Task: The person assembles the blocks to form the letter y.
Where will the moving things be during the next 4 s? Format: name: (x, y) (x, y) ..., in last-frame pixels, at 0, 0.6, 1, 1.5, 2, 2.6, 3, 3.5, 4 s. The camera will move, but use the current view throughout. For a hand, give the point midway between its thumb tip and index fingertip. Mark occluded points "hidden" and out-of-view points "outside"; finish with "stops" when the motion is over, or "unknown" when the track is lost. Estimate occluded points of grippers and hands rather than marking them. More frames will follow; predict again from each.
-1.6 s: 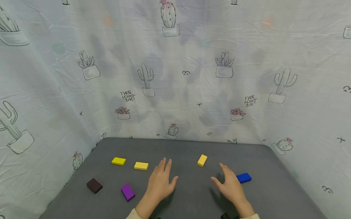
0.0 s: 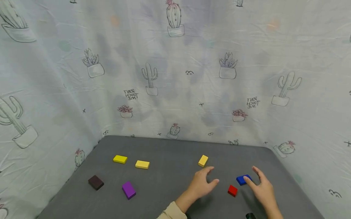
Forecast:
left hand: (216, 175) (225, 180) (229, 183) (233, 187) (235, 190) (236, 191) (235, 192) (233, 189) (232, 188)

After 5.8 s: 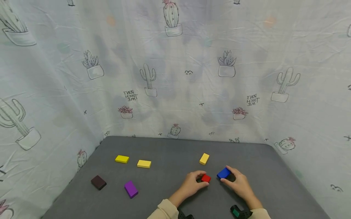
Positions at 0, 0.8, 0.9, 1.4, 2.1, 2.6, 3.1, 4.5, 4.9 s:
small red block: (206, 179) (197, 177) (196, 177) (194, 175) stops
blue block: (224, 174) (211, 172) (209, 172) (203, 169) (200, 167) stops
left hand: (207, 180) (198, 178) (197, 177) (195, 176) stops
right hand: (223, 173) (209, 172) (208, 171) (201, 170) (199, 167) stops

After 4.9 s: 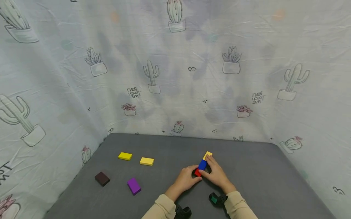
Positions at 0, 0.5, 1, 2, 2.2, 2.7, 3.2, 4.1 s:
left hand: (199, 173) (197, 173) (188, 174) (149, 175) (143, 176) (135, 180) (133, 184) (133, 187)

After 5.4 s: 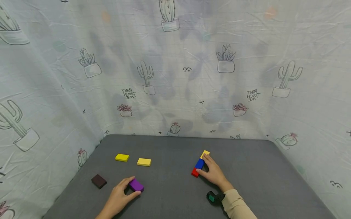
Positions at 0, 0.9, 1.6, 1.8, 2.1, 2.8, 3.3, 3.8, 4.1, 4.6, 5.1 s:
purple block: (137, 186) (146, 180) (156, 167) (160, 165) (165, 162) (182, 164) (186, 165) stops
left hand: (136, 186) (145, 180) (155, 167) (159, 165) (165, 162) (181, 164) (186, 165) (187, 165) (187, 166) (187, 167) (184, 166)

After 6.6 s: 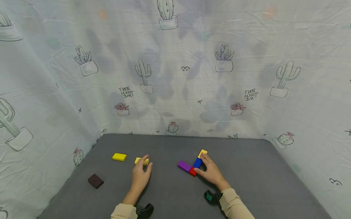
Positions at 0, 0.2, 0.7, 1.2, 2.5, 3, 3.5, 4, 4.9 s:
pale yellow block: (141, 161) (141, 161) (141, 161) (142, 161) (142, 160) (144, 161) (152, 158) (164, 157) (174, 159)
left hand: (148, 161) (139, 160) (136, 161) (139, 161) (140, 161) (143, 161) (150, 158) (162, 157) (173, 159)

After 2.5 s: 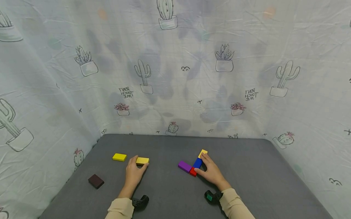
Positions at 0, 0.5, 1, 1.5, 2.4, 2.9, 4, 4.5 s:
pale yellow block: (142, 161) (145, 161) (152, 158) (164, 157) (174, 159) stops
left hand: (140, 161) (143, 162) (151, 158) (162, 157) (173, 159) (174, 159) (170, 157) (163, 157)

